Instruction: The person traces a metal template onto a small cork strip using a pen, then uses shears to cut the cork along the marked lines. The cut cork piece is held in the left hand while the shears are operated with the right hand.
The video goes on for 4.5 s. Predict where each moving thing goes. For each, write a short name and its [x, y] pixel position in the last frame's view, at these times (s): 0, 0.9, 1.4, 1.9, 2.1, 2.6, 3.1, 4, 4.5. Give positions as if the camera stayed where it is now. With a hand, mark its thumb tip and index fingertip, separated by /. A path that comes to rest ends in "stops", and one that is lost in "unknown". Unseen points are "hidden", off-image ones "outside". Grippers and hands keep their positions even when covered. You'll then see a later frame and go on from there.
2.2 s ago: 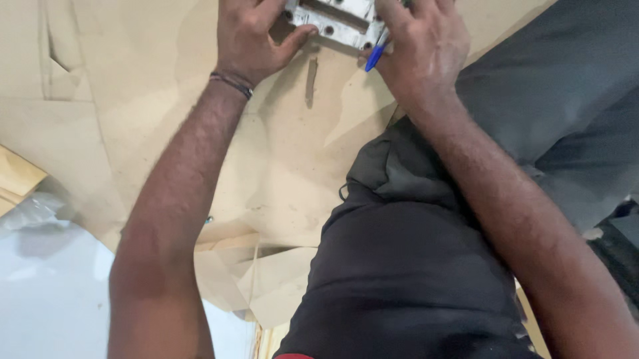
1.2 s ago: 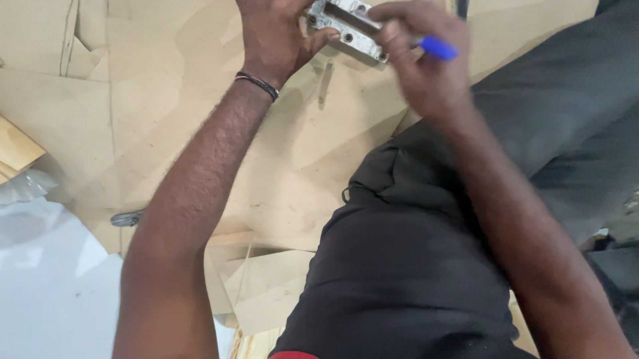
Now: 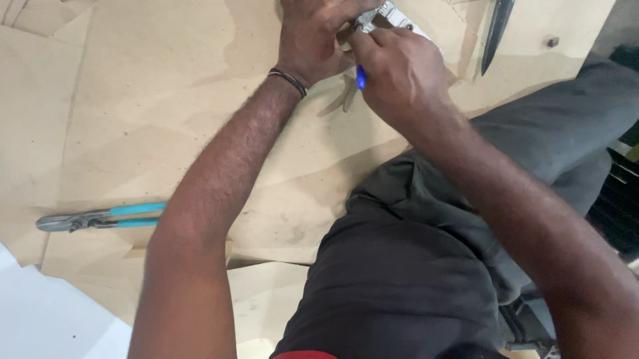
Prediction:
slotted metal template: [391, 22] [400, 23] [399, 42] [400, 44] [400, 45] [392, 39] [380, 35] [402, 40] [397, 42]
blue-capped ballpoint pen: [360, 66] [348, 56] [504, 55] [461, 25] [449, 14] [426, 2] [444, 10] [476, 24] [448, 22]
left hand: [360, 39]/[377, 5] [367, 34]/outside [378, 57]/[381, 5] [379, 62]/[384, 6] [380, 62]/[380, 9] [378, 51]/[373, 5] [379, 51]/[375, 0] [376, 51]/[375, 2] [372, 51]/[371, 2]
right hand: [364, 60]/[356, 44] [354, 48]/[354, 33] [476, 38]/[473, 36] [431, 21]/[436, 12] [421, 13]/[425, 2] [407, 5]/outside unknown

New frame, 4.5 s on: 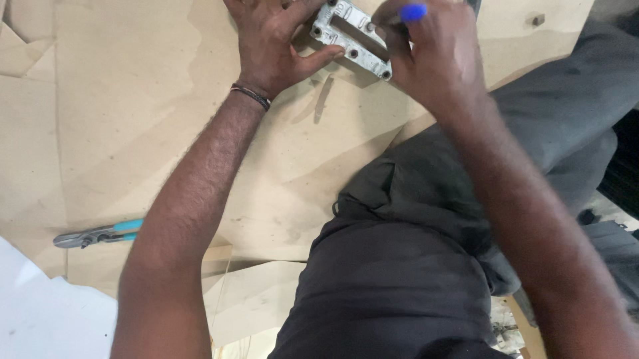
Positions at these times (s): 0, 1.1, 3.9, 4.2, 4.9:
blue-capped ballpoint pen: [399, 17] [373, 101] [399, 83] [495, 71] [422, 60]
right hand: [389, 25]/[386, 21] [369, 92]/[359, 84] [394, 85]/[393, 79] [464, 72]/[467, 63] [424, 56]/[420, 53]

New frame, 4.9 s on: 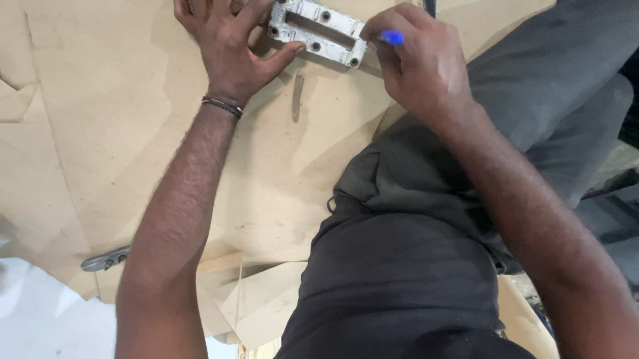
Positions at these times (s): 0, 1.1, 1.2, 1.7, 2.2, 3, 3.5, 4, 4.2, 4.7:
slotted metal template: [318, 31] [314, 31] [313, 30] [304, 33] [319, 32] [306, 25] [314, 19] [323, 13] [325, 14] [323, 30]
blue-capped ballpoint pen: [382, 37] [381, 42] [351, 29] [339, 30] [371, 31] [308, 38] [262, 28] [266, 58] [273, 61] outside
right hand: [385, 33]/[378, 30] [352, 46]/[350, 33] [330, 36]/[328, 21] [325, 37]/[317, 29] [359, 44]/[356, 33] [342, 50]/[329, 24] [292, 38]/[276, 15] [280, 49]/[267, 37] [287, 49]/[273, 44] [449, 7]/[438, 1]

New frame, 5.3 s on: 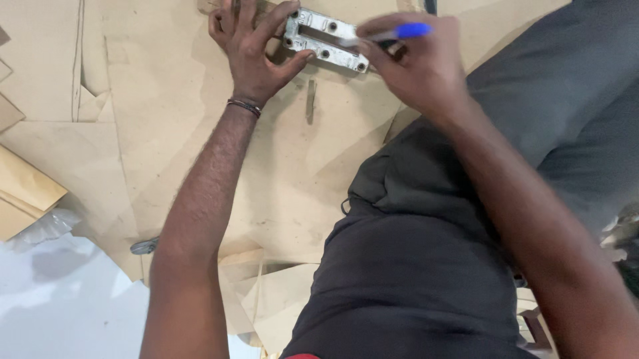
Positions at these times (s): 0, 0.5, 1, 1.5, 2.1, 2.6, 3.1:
slotted metal template: [329, 40] [306, 40] [295, 34] [333, 40] [325, 39] [301, 34] [304, 35]
blue-capped ballpoint pen: [384, 36] [316, 24] [296, 48] [358, 18] [345, 46] [323, 48] [322, 43]
left hand: [309, 54]/[294, 3] [308, 54]/[292, 8] [301, 49]/[291, 17] stops
right hand: [368, 46]/[366, 34] [310, 36]/[302, 24] [305, 47]/[298, 36] [365, 13]/[373, 9] [339, 49]/[338, 37] [312, 50]/[307, 38] [315, 45]/[315, 33]

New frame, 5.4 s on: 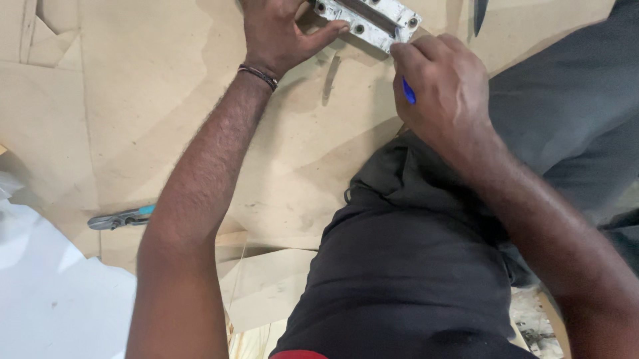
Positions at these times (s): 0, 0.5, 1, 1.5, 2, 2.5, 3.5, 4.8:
slotted metal template: [367, 17] [354, 20] [337, 13] [357, 25] [346, 15] [357, 9] [249, 81] [249, 81]
blue-capped ballpoint pen: [403, 78] [377, 4] [476, 58] [575, 112] [585, 79] [586, 92] [366, 102] [366, 102]
large black-handled shears: [480, 14] [480, 14] [480, 14] [480, 14] [480, 14] [480, 14] outside [567, 113]
left hand: [342, 31]/[319, 0] [344, 27]/outside [339, 32]/[318, 2] [333, 36]/outside [328, 26]/outside [344, 37]/outside [359, 37]/outside outside
right hand: [400, 72]/[401, 54] [385, 35]/[393, 18] outside [621, 98]/[579, 108] [607, 75]/[566, 81] [625, 91]/[575, 95] [445, 25]/outside [529, 163]/[569, 138]

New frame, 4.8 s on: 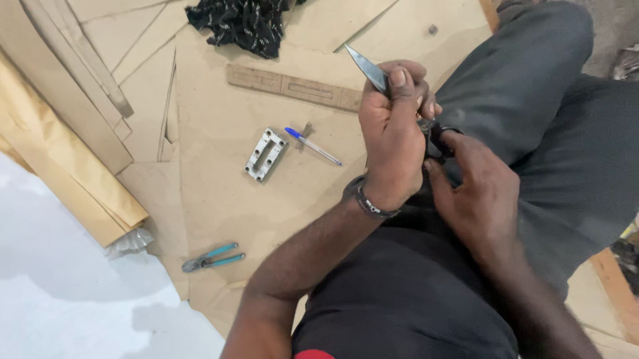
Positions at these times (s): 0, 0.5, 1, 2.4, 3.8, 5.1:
brown cork strip: [300, 88] [302, 87] [398, 60] [525, 128] [532, 137] [582, 165]
large black-handled shears: [417, 115] [497, 134] [497, 175] [512, 188] [508, 194] [535, 204]
left hand: [402, 70]/[424, 78] [330, 119]/[334, 81] [406, 83]/[410, 38] [525, 150]/[540, 102] [540, 159]/[546, 109] [564, 192]/[612, 142]
right hand: [429, 163]/[445, 134] [471, 197]/[477, 180] [528, 255]/[479, 214] [530, 282]/[489, 221] [525, 285]/[484, 224] [501, 270]/[509, 243]

